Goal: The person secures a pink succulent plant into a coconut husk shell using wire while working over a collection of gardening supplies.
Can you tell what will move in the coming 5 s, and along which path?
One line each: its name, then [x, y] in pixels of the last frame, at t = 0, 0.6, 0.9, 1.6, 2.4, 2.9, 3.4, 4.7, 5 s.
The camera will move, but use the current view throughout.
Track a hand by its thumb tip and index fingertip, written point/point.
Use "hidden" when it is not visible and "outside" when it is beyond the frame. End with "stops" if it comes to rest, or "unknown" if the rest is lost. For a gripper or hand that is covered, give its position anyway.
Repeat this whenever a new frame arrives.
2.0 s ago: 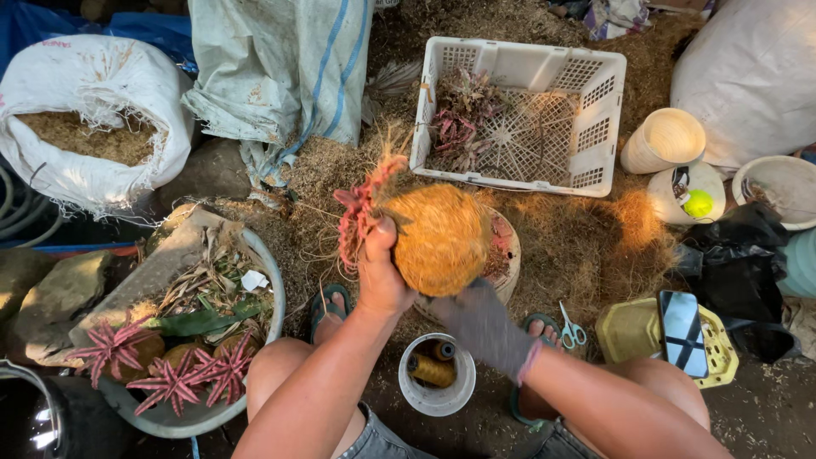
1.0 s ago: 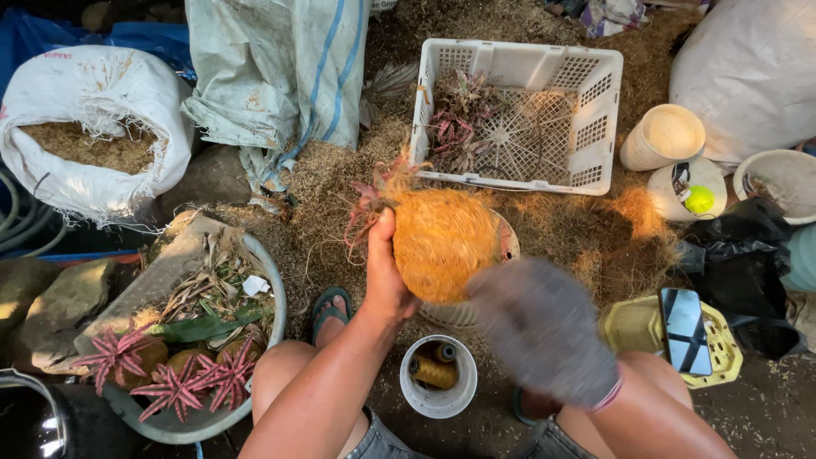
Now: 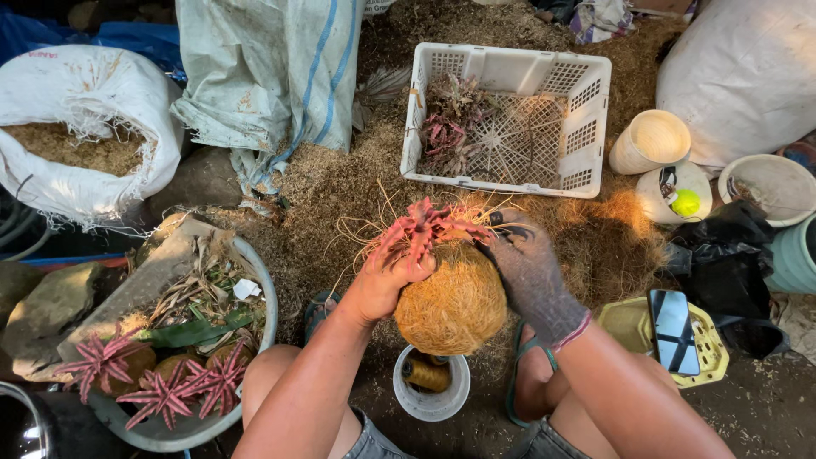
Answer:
coconut fiber ball with pink succulent: [446, 283] [442, 265] [452, 273] [411, 238] [462, 243] [468, 257] [464, 238] [462, 256] [463, 266]
left hand: [431, 266]/[424, 234] [444, 257]/[440, 234] [446, 271]/[444, 235] [412, 242]/[404, 234] [468, 291]/[433, 213] [461, 279]/[440, 215] [469, 291]/[409, 198] [437, 268]/[438, 208] [440, 274]/[446, 215]
right hand: [475, 251]/[480, 226] [489, 235]/[489, 223] [490, 227]/[498, 209] [463, 329]/[440, 276] [470, 246]/[460, 224] [460, 258]/[454, 224] [493, 218]/[487, 182] [525, 206]/[494, 182] [499, 232]/[479, 205]

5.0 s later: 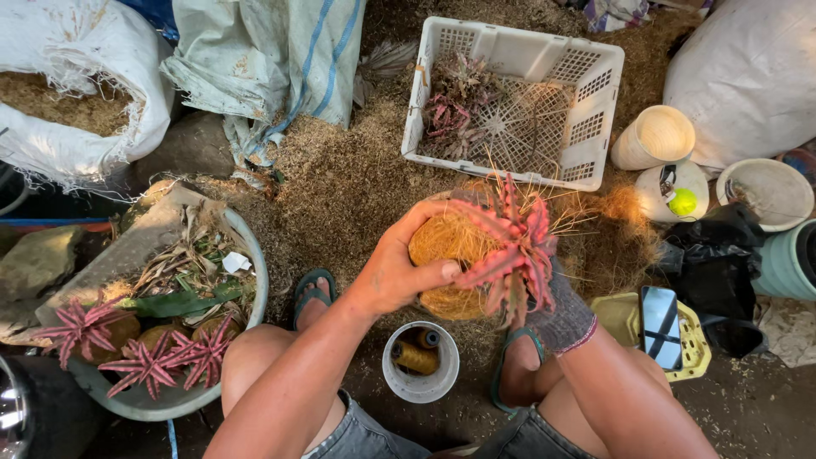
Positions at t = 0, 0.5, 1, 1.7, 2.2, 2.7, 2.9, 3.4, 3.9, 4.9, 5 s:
coconut fiber ball with pink succulent: [474, 258] [478, 250] [483, 228] [468, 250] [474, 233] [456, 241] [461, 245] [457, 242] [451, 230] [471, 219] [474, 224]
left hand: [456, 266]/[464, 204] [463, 287]/[453, 204] [493, 291]/[433, 183] [438, 224]/[446, 209] [474, 256]/[447, 198] [448, 245]/[446, 201] [429, 217]/[451, 205] [420, 205]/[444, 193] [409, 197]/[434, 192] [455, 241]/[424, 183] [459, 249]/[431, 191]
right hand: [511, 224]/[491, 195] [512, 240]/[493, 220] [501, 235]/[495, 215] [504, 214]/[482, 210] [507, 233]/[516, 200] [504, 230]/[486, 215] [499, 232]/[488, 209] [490, 233]/[485, 208] [454, 263]/[474, 186] [502, 246]/[493, 213] [496, 246]/[488, 216]

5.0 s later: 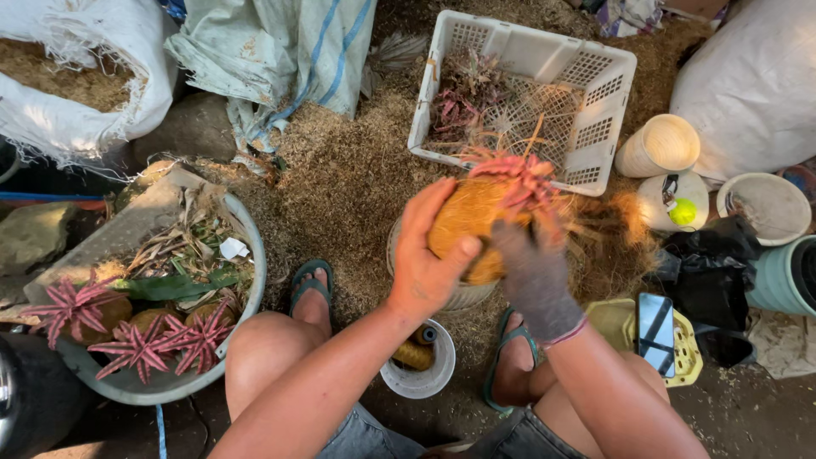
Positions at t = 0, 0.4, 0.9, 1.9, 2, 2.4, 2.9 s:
coconut fiber ball with pink succulent: [488, 219] [485, 230] [475, 235] [492, 218] stops
left hand: [476, 245]/[448, 184] [465, 228]/[455, 196] [455, 223]/[458, 201] [491, 246]/[465, 180] [495, 250]/[470, 187] [471, 235]/[459, 183] [490, 251]/[461, 187]
right hand: [506, 243]/[501, 212] [486, 248]/[495, 213] [471, 247]/[471, 215] [507, 251]/[521, 215] [520, 232]/[534, 202] [527, 225]/[525, 205] [503, 236]/[503, 197]

